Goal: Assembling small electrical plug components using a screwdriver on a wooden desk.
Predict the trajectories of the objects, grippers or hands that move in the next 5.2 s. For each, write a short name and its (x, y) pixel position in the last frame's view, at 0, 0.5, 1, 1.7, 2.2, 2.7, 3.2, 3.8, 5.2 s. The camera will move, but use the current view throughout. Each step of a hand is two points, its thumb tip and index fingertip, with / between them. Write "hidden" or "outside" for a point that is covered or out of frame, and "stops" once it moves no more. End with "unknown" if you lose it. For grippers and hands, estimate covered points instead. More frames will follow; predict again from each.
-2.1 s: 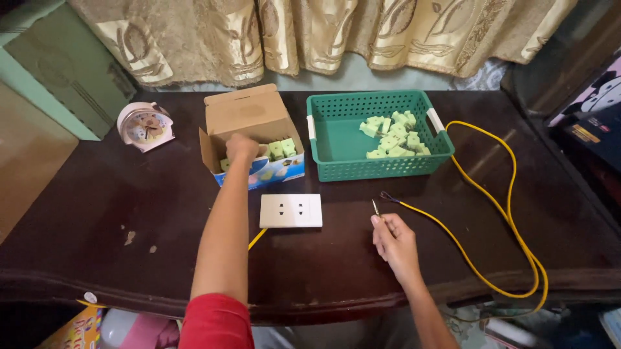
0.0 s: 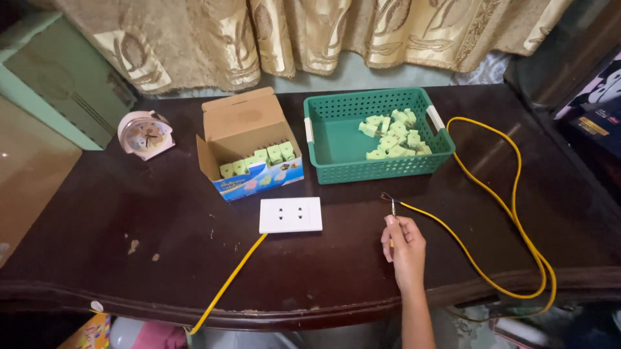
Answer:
yellow and brown screwdriver: (394, 221) (386, 214) (384, 221) (387, 222) (400, 208) (361, 228) (347, 232) stops
light green plug body: hidden hidden hidden (380, 177) (350, 242) (348, 247) stops
light green plug cover: hidden hidden hidden (380, 176) (350, 241) (348, 246) stops
right hand: (390, 219)/(387, 227) (388, 217)/(384, 221) (376, 219)/(377, 226) (383, 224)/(382, 220) (397, 210)/(416, 198) (363, 220)/(368, 213) (351, 230)/(339, 209) (349, 223)/(356, 217) (353, 219)/(343, 215)

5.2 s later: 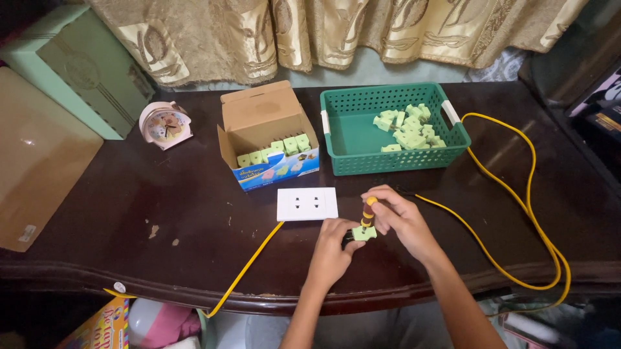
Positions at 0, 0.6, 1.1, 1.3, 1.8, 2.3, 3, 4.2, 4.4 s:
yellow and brown screwdriver: (368, 214) (367, 215) (372, 217) (369, 214) (370, 216) (371, 215) (371, 214) (373, 213) (381, 207)
right hand: (375, 204)/(364, 200) (375, 202)/(360, 198) (368, 207)/(378, 203) (375, 204)/(363, 197) (368, 209)/(372, 203) (367, 213)/(374, 201) (371, 207)/(373, 200) (374, 206)/(373, 198) (388, 197)/(387, 190)

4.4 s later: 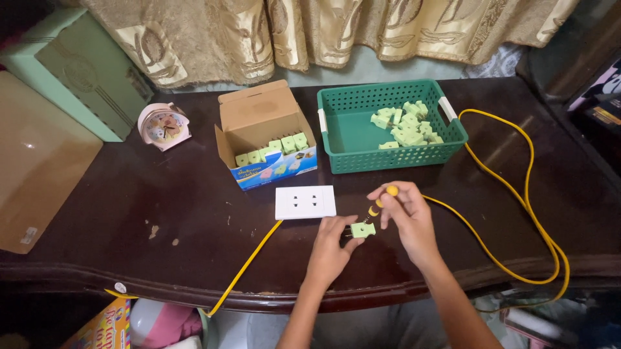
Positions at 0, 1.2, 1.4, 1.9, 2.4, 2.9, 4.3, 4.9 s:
yellow and brown screwdriver: (378, 205) (386, 199) (387, 200) (388, 202) (387, 202) (391, 195) (375, 214) (374, 211)
light green plug cover: (363, 229) (364, 234) (364, 231) (369, 252) (368, 246) stops
brass plug prong: (347, 236) hidden hidden hidden hidden (354, 234) (348, 199) (348, 207)
small metal screw: (364, 223) (359, 203) stops
left hand: (362, 241)/(357, 220) (370, 246)/(361, 227) (365, 241)/(360, 221) (373, 243)/(365, 229) (375, 226)/(360, 211) (356, 229)/(351, 226) (346, 205)/(345, 197) (348, 214)/(347, 207)
right hand: (385, 194)/(384, 188) (400, 197)/(397, 193) (402, 198)/(400, 195) (402, 200)/(399, 198) (404, 199)/(402, 194) (397, 211)/(406, 208) (368, 217)/(370, 209) (367, 217)/(369, 202)

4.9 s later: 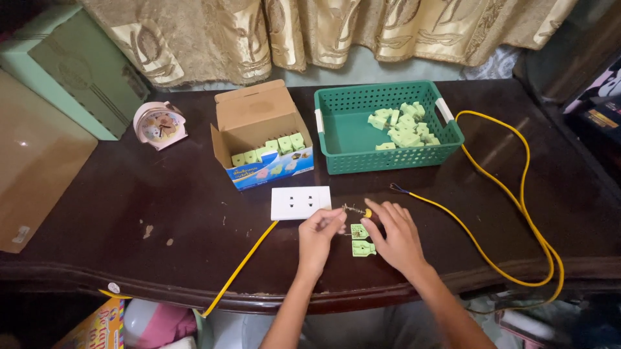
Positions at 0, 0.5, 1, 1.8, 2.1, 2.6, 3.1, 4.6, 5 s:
right hand: (363, 220)/(365, 204) (365, 222)/(367, 208) (368, 225)/(369, 214) stops

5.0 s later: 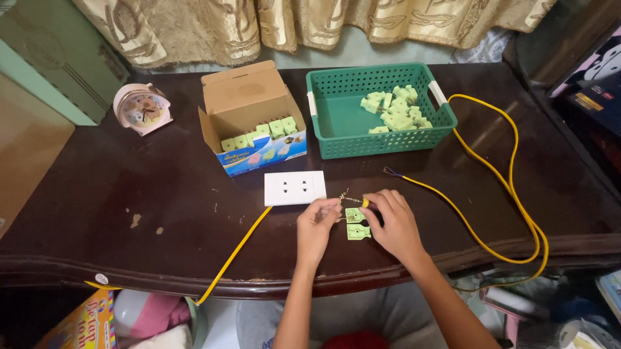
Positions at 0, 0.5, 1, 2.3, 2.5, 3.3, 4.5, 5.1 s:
left hand: (339, 209)/(339, 200) (339, 211)/(338, 202) (339, 212)/(339, 202) (341, 211)/(341, 202) (341, 212)/(341, 203) (341, 212)/(341, 203) (339, 211)/(339, 202) (337, 217)/(336, 215)

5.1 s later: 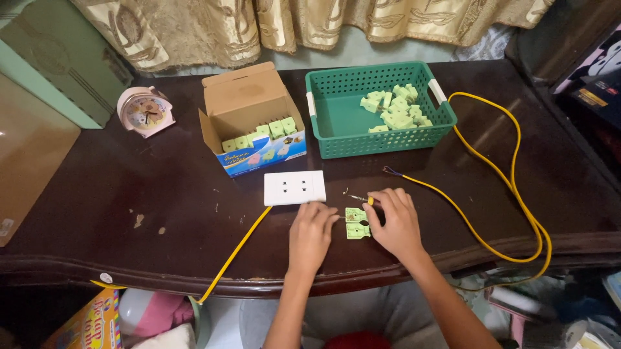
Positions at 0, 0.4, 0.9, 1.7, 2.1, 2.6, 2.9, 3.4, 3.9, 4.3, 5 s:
brass plug prong: (346, 217) (348, 218) (343, 194) (344, 195) (344, 196) stops
left hand: (336, 215)/(336, 214) (344, 219)/(341, 222) (340, 202)/(338, 198) (345, 201)/(343, 194) (344, 204)/(342, 197) (343, 205)/(342, 200) stops

